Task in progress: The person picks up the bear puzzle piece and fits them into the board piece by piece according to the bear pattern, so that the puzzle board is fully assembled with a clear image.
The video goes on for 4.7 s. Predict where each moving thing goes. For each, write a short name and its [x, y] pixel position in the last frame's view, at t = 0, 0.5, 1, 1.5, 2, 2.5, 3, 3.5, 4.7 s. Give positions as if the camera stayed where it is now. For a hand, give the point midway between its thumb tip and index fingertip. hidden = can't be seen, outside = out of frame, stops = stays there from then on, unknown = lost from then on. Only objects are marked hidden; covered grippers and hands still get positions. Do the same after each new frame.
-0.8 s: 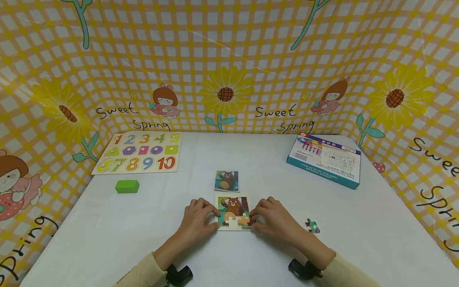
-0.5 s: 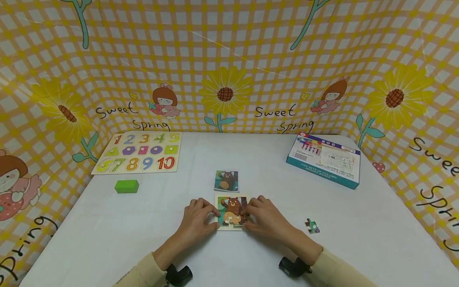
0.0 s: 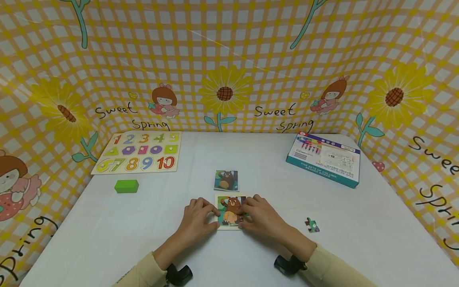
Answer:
left hand: [231, 219] [231, 219] [234, 219] [241, 218] stops
right hand: [251, 218] [250, 219] [250, 219] [250, 219] [250, 219] [249, 219] [250, 220] [253, 219] [320, 224]

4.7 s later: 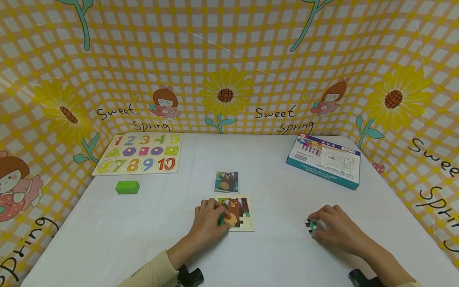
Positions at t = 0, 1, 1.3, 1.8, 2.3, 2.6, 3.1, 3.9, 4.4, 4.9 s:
green and purple corner puzzle piece: [313, 226] [312, 227] [312, 226] [292, 222] [258, 221] [250, 222] [247, 221] [246, 222] [247, 222] hidden
right hand: [320, 225] [325, 226] [324, 226] [305, 222] [273, 221] [266, 221] [261, 221] stops

